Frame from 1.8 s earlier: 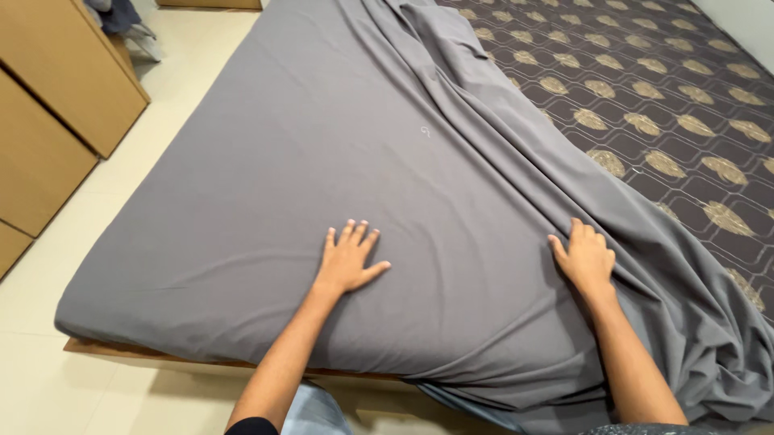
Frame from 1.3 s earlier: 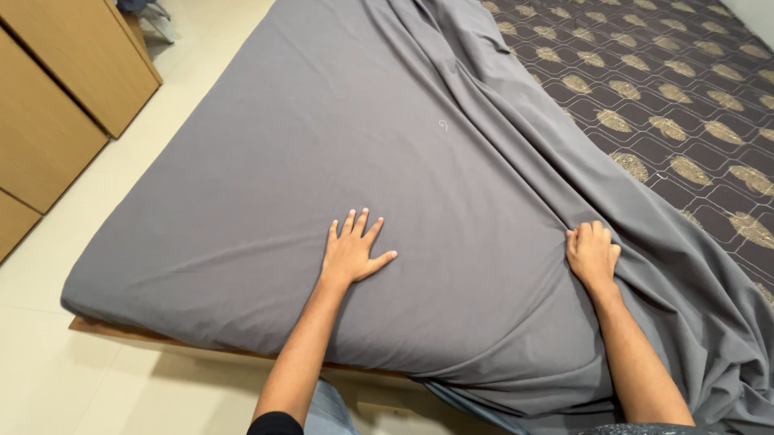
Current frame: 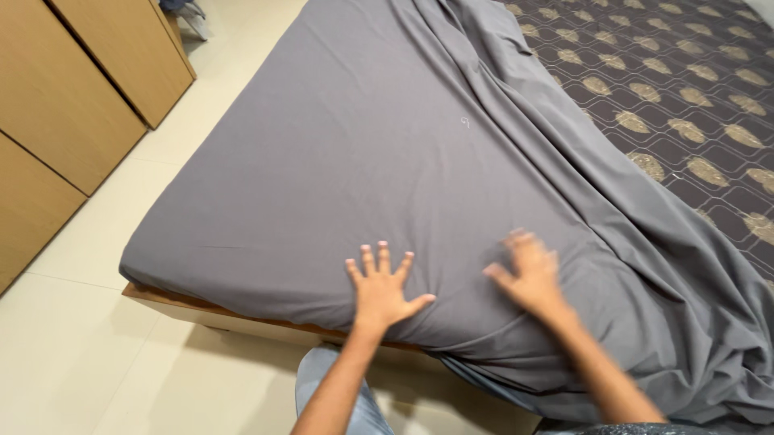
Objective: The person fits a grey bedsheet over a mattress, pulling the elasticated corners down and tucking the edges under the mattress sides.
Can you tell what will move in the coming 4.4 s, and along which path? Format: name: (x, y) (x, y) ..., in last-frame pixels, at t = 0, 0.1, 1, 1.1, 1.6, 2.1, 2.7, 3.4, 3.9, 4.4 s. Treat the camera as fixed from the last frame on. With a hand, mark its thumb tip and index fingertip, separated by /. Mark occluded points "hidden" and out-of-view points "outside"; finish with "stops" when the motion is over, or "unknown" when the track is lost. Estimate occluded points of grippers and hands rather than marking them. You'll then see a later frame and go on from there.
grey fitted bedsheet: (429, 196) (428, 195) (427, 204) (428, 205) (425, 211) (422, 214) (414, 216) (410, 197) (435, 195) (413, 187)
left hand: (433, 298)/(406, 252) (463, 306)/(442, 257) (393, 301)/(378, 262) (399, 307)/(385, 265) (394, 313)/(378, 270) (335, 302)/(313, 272) (205, 279)/(165, 280) (436, 285)/(417, 248) (485, 268)/(474, 234) (477, 265)/(468, 235)
right hand: (490, 273)/(507, 242) (464, 303)/(469, 267) (555, 332)/(559, 330) (557, 337)/(561, 336) (574, 353)/(581, 351) (574, 355)/(582, 349) (387, 333)/(390, 281) (655, 347)/(703, 342) (702, 292)/(765, 278) (551, 232)/(572, 212)

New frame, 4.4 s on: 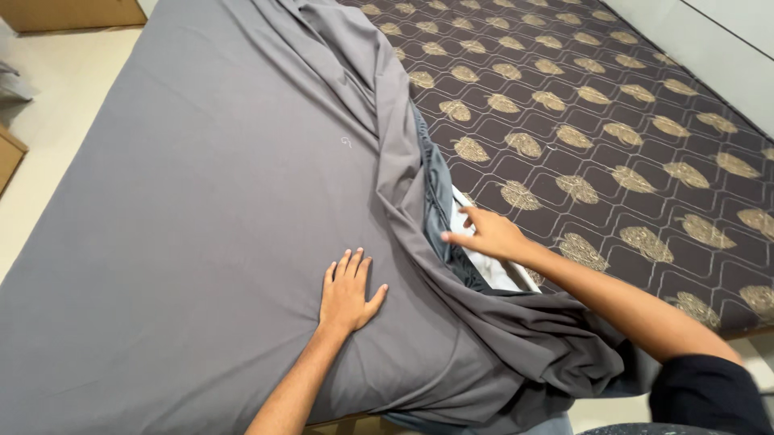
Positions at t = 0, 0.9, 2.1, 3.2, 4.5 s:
grey fitted bedsheet: (290, 224) (350, 213) (369, 212) (378, 210) (406, 205)
left hand: (383, 288)/(366, 257) (380, 287)/(367, 258) (381, 283)/(369, 255) (496, 305)/(486, 278) (509, 302)/(498, 273)
right hand: (442, 237)/(460, 207) (583, 183)/(625, 160) (629, 345)/(648, 334) (558, 340)/(598, 308) (697, 341)/(732, 337)

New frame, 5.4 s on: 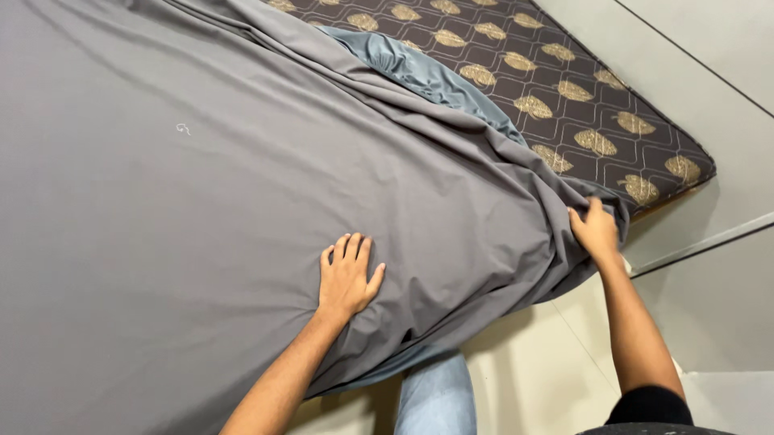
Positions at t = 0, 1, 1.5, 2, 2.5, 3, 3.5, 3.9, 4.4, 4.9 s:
grey fitted bedsheet: (248, 199) (251, 203) (251, 203) (237, 222) (213, 243) (199, 259) (192, 270) (189, 272) (188, 254) (185, 277)
left hand: (382, 266)/(367, 240) (380, 226)/(372, 231) (383, 228)/(377, 233) (397, 224)/(387, 227) (326, 335)/(322, 334) (315, 330)/(300, 333) (310, 304)/(293, 313) (289, 383)/(256, 352) (237, 304)/(214, 310) (227, 332)/(195, 323)
right hand: (571, 209)/(596, 198) (564, 171)/(577, 170) (586, 167)/(599, 178) (475, 306)/(480, 304) (476, 324)/(473, 324) (447, 339)/(457, 331) (390, 319)/(392, 315) (385, 278)/(391, 278) (373, 247)/(379, 247) (339, 376)/(341, 355)

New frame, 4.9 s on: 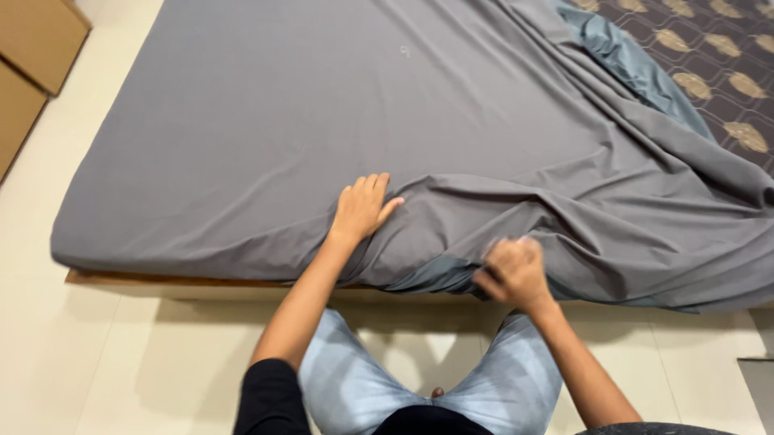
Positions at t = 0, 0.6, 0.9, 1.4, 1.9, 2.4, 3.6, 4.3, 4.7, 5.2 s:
grey fitted bedsheet: (397, 145) (399, 151) (402, 156) (387, 153) (383, 151) (394, 151) (388, 152) (389, 148) (372, 134) (376, 135)
left hand: (402, 202)/(382, 187) (378, 222)/(359, 227) (371, 188)/(351, 192) (264, 232)/(244, 216) (241, 183)/(227, 192) (240, 214)/(229, 199) (241, 179)/(225, 165) (226, 128)/(219, 130) (188, 183)/(154, 167) (137, 150)/(138, 151)
right hand: (476, 272)/(487, 255) (500, 285)/(505, 269) (501, 217)/(508, 215) (501, 209)/(508, 207) (503, 210)/(508, 206) (498, 200)/(508, 187) (485, 128)/(491, 126) (485, 125)/(492, 122) (479, 115)/(483, 120) (483, 110)/(489, 121)

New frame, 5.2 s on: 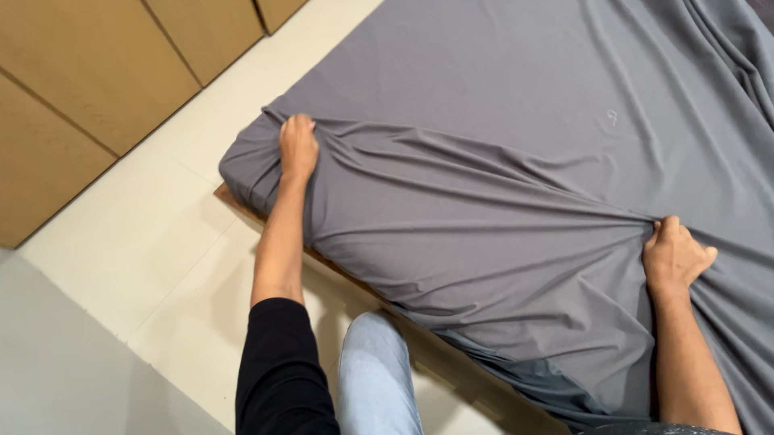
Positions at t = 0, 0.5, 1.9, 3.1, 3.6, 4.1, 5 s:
grey fitted bedsheet: (526, 199) (522, 210) (548, 227) (535, 213) (539, 206) stops
left hand: (313, 123)/(313, 124) (303, 140)/(301, 139) (394, 190)/(386, 191) (303, 144)/(303, 145) (321, 174)/(315, 155) (347, 162)/(329, 136) (442, 136)/(430, 124)
right hand: (663, 223)/(665, 238) (688, 222)/(691, 235) (592, 365)/(599, 362) (619, 351)/(627, 345) (627, 351)/(635, 334) (601, 288)/(621, 257) (640, 260)/(673, 234)

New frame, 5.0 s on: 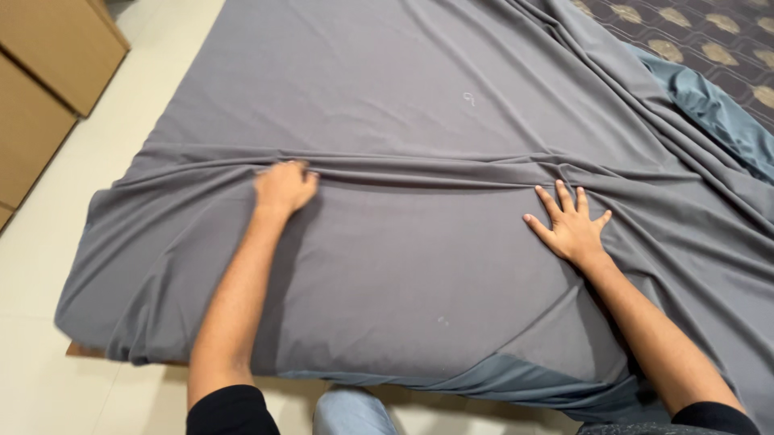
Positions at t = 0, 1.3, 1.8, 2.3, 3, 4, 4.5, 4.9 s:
grey fitted bedsheet: (429, 205) (426, 171) (422, 146) (417, 135) (455, 160) (466, 202) (479, 214) (486, 204)
left hand: (310, 174)/(295, 165) (333, 99)/(333, 100) (327, 66)/(328, 59) (425, 168)/(412, 129) (428, 174)/(418, 138) (483, 364)/(469, 321) (498, 388)/(507, 373) (554, 398)/(561, 386)
right hand: (526, 220)/(541, 186) (539, 108)/(533, 104) (531, 76)/(532, 74) (534, 65)/(540, 60) (626, 269)/(649, 235) (644, 256)/(656, 220) (642, 416)/(642, 395) outside

